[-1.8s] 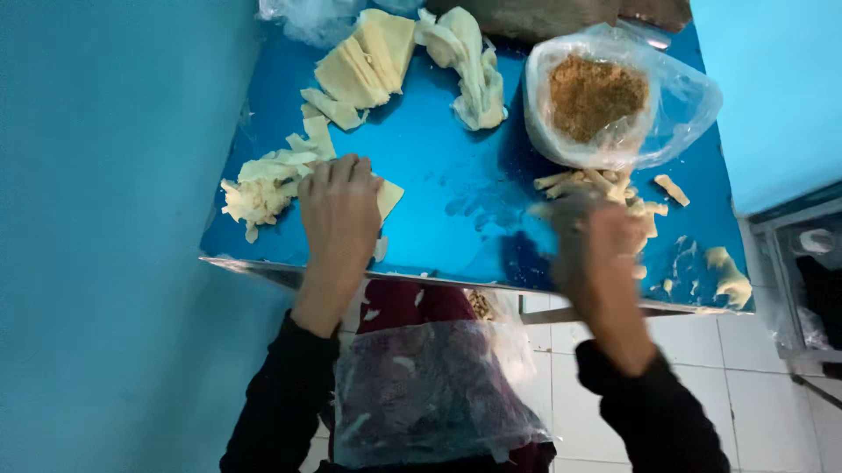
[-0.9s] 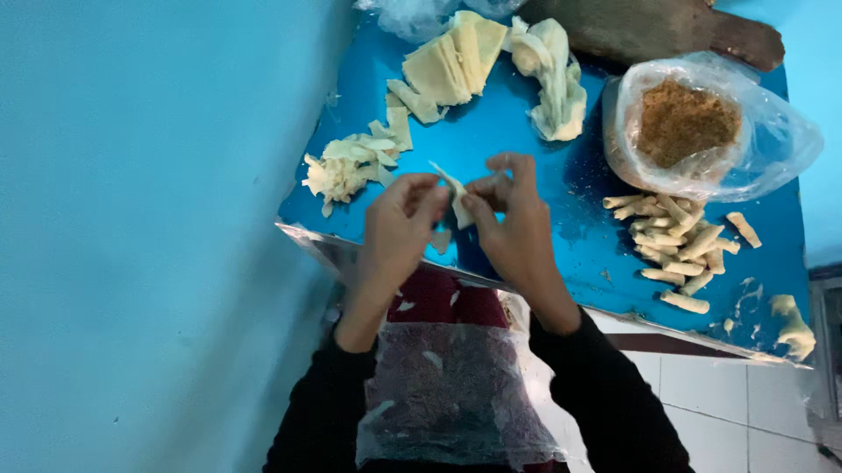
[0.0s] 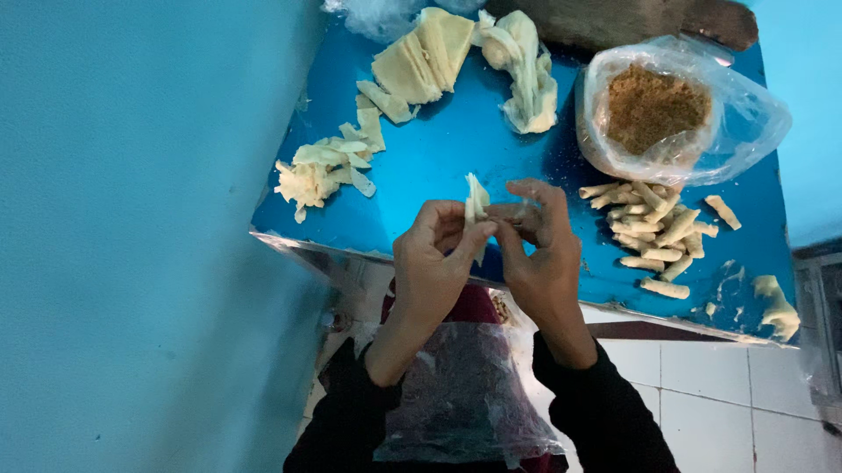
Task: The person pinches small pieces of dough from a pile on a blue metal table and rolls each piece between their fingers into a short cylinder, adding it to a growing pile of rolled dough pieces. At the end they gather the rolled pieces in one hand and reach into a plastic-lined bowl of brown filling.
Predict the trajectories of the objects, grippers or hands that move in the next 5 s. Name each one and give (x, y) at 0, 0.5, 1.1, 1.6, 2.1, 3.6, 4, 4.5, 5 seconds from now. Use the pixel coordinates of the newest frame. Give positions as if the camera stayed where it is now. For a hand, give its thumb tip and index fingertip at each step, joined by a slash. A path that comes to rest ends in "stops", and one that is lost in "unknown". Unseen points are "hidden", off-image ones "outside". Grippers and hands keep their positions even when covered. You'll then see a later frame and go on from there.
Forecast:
thin stack of dough wrappers: (476, 202) (426, 190) (391, 186) stops
pale dough wrapper: hidden (562, 185) (533, 249) (527, 255) (531, 254) (526, 251) (533, 250) (528, 247) (526, 237)
left hand: (473, 220)/(468, 212) (419, 188)/(398, 172) (496, 282)/(507, 265) (495, 281)/(503, 266) (497, 286)/(502, 267) (499, 261)/(484, 256) (507, 274)/(514, 263) (504, 270)/(513, 261) (511, 266)/(515, 254)
right hand: (496, 219)/(520, 184) (586, 191)/(637, 155) (582, 252)/(528, 220) (563, 252)/(522, 226) (649, 141)/(640, 98) (571, 269)/(556, 229) (568, 262)/(570, 215) (553, 284)/(550, 229) (534, 251)/(527, 201)

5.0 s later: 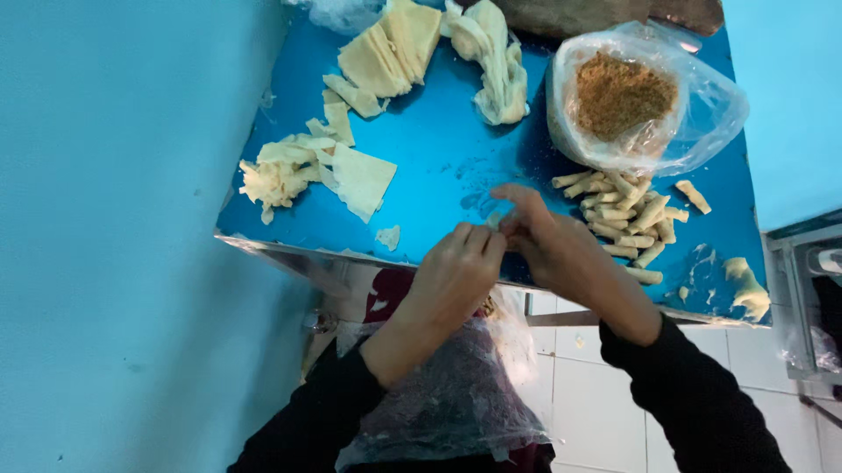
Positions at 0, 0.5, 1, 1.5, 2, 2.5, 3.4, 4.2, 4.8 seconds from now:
thin stack of dough wrappers: (362, 180) (362, 180) (362, 180) (362, 180) (362, 180) (373, 183) (490, 208) (489, 225) (474, 220)
left hand: (488, 257)/(491, 245) (487, 235)/(486, 238) (479, 246)/(483, 233) (481, 267)/(489, 245) (503, 244)/(478, 184) (366, 163)/(357, 161) (485, 222)/(473, 186) (475, 220)/(463, 199) (467, 211)/(460, 193)
right hand: (509, 241)/(500, 191) (509, 241)/(499, 177) (511, 242)/(504, 203) (515, 250)/(514, 208) (533, 257)/(506, 200) (589, 221)/(587, 197) (494, 238)/(530, 197) (516, 227)/(537, 197) (526, 216)/(549, 182)

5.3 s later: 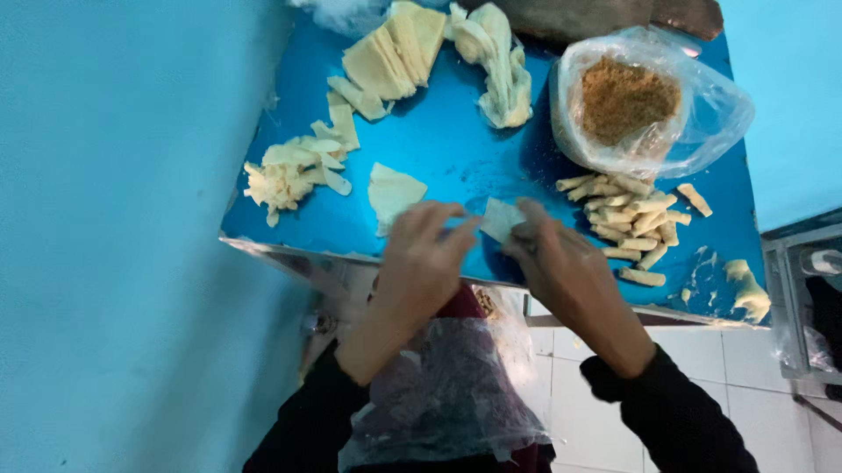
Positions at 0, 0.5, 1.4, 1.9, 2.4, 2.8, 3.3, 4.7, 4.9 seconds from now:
pale dough wrapper: (503, 221) (524, 225) (509, 230) (509, 230) (509, 230) (509, 230) (516, 229) (509, 218) (507, 216)
left hand: (468, 238)/(470, 215) (504, 240)/(501, 228) (465, 264)/(491, 257) (473, 274)/(493, 274) (478, 252)/(469, 237) (480, 250)/(474, 246) (484, 248)/(475, 245) (491, 234)/(496, 225) (490, 241)/(492, 236)
right hand: (507, 247)/(516, 200) (750, 348)/(735, 309) (548, 221)/(520, 196) (604, 134)/(604, 75) (629, 97)/(646, 52) (507, 238)/(504, 218) (553, 224)/(540, 190) (503, 229)/(484, 179) (523, 235)/(502, 195)

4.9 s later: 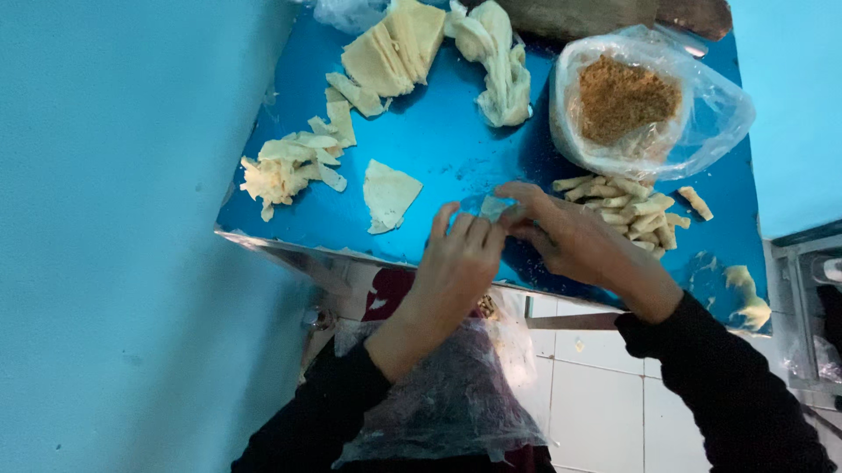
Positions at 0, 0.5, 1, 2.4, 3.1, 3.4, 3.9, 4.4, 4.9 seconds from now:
thin stack of dough wrappers: (388, 194) (388, 194) (388, 194) (454, 206) (490, 222) (480, 219) (489, 223) (400, 200) (394, 203)
pale dough wrapper: hidden hidden hidden hidden hidden hidden hidden (576, 176) (509, 231)
left hand: (487, 241)/(488, 236) (482, 217)/(477, 206) (473, 228)/(480, 209) (442, 185)/(441, 188) (480, 223)/(472, 193) (479, 226)/(458, 190) (486, 235)/(465, 207) (390, 184)/(383, 163) (486, 277)/(490, 249)
right hand: (519, 236)/(498, 194) (514, 215)/(494, 166) (509, 216)/(495, 168) (589, 218)/(614, 179) (502, 231)/(538, 180) (495, 233)/(538, 182) (507, 230)/(543, 178) (567, 203)/(607, 160) (550, 230)/(517, 193)

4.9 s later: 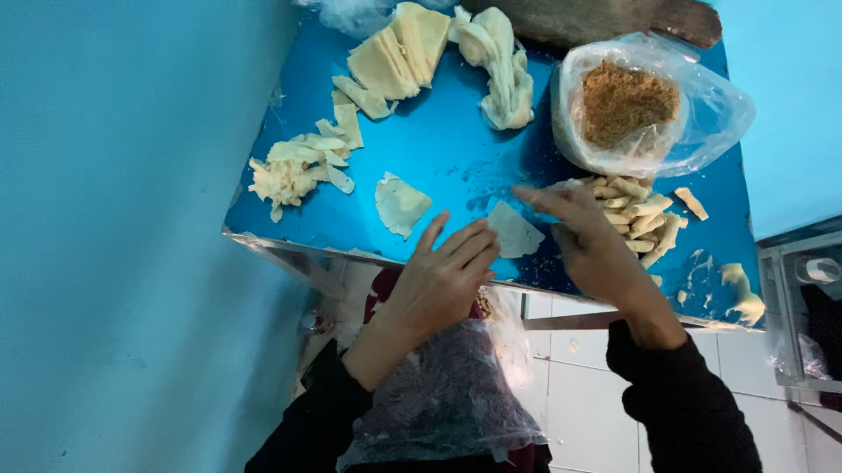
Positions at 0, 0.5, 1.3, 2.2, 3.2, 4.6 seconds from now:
left hand: (490, 277)/(494, 249) (495, 280)/(499, 246) (492, 277)/(491, 253) (475, 246)/(466, 242) (490, 253)/(500, 242) (485, 231)/(490, 219)
right hand: (553, 230)/(521, 193) (549, 211)/(523, 185) (592, 115)/(602, 79) (526, 243)/(509, 201) (536, 257)/(534, 197) (522, 226)/(508, 176)

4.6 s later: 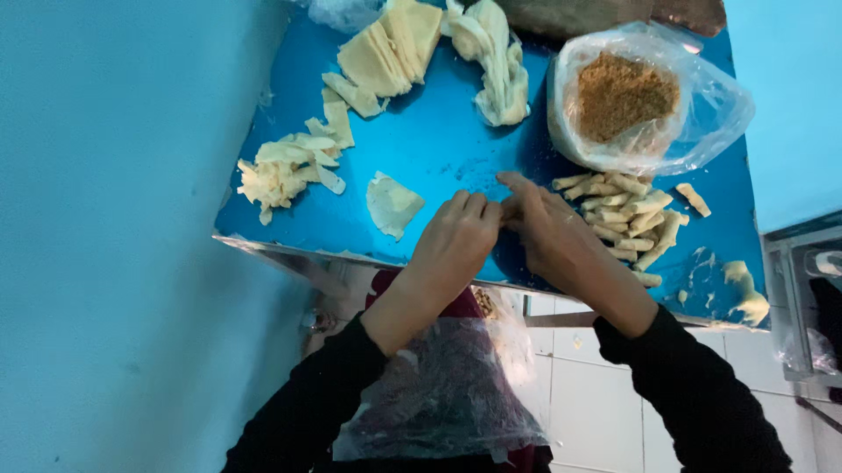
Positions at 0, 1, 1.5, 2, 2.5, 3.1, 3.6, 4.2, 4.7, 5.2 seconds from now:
thin stack of dough wrappers: (392, 204) (402, 204) (399, 220) (490, 228) (513, 237) (473, 222) (412, 213) (495, 251) stops
left hand: (482, 230)/(487, 216) (393, 172)/(394, 175) (405, 200)/(394, 195) (498, 219)/(489, 196) (502, 223)/(493, 226) (459, 196)/(466, 192) (402, 199)/(401, 189) (479, 271)/(483, 248) (476, 289)/(484, 260) (485, 290)/(486, 261)
right hand: (519, 224)/(503, 172) (599, 215)/(604, 195) (540, 239)/(550, 211) (509, 219)/(535, 180) (537, 226)/(561, 187) (524, 220)/(541, 182) (433, 180)/(433, 117) (725, 303)/(695, 263) (731, 306)/(682, 276) (550, 246)/(513, 214)

